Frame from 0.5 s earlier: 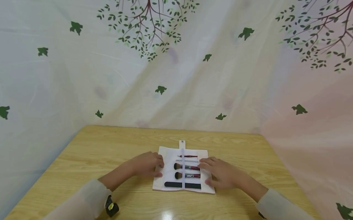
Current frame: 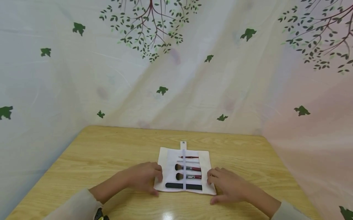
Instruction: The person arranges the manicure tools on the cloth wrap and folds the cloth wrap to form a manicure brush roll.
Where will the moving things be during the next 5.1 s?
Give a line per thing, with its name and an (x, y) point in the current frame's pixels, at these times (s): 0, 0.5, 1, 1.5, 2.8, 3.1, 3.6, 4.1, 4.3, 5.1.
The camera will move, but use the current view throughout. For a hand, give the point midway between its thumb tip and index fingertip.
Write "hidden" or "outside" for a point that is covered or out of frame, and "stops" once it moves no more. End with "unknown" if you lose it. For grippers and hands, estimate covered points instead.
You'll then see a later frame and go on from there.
white cloth brush roll with manicure tools: (185, 170) (184, 169) (184, 167) (184, 163) (184, 162) (184, 162) (185, 162) (184, 161) (184, 161) (185, 157)
left hand: (159, 188) (159, 184) (161, 176) (161, 164) (166, 162) (169, 166) (168, 167) (167, 168) (169, 168) (170, 153)
right hand: (209, 192) (211, 188) (209, 181) (209, 168) (203, 166) (202, 170) (205, 170) (203, 169) (203, 168) (202, 155)

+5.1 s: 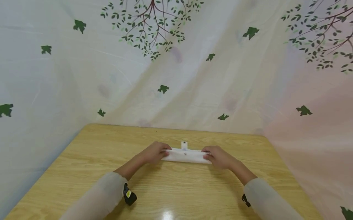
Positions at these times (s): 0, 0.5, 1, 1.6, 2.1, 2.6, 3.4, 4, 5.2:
left hand: (170, 152) (169, 150) (169, 149) (169, 151) (176, 156) stops
right hand: (203, 155) (202, 151) (202, 150) (203, 153) (203, 153) (193, 146) (185, 145) (185, 146) (186, 152)

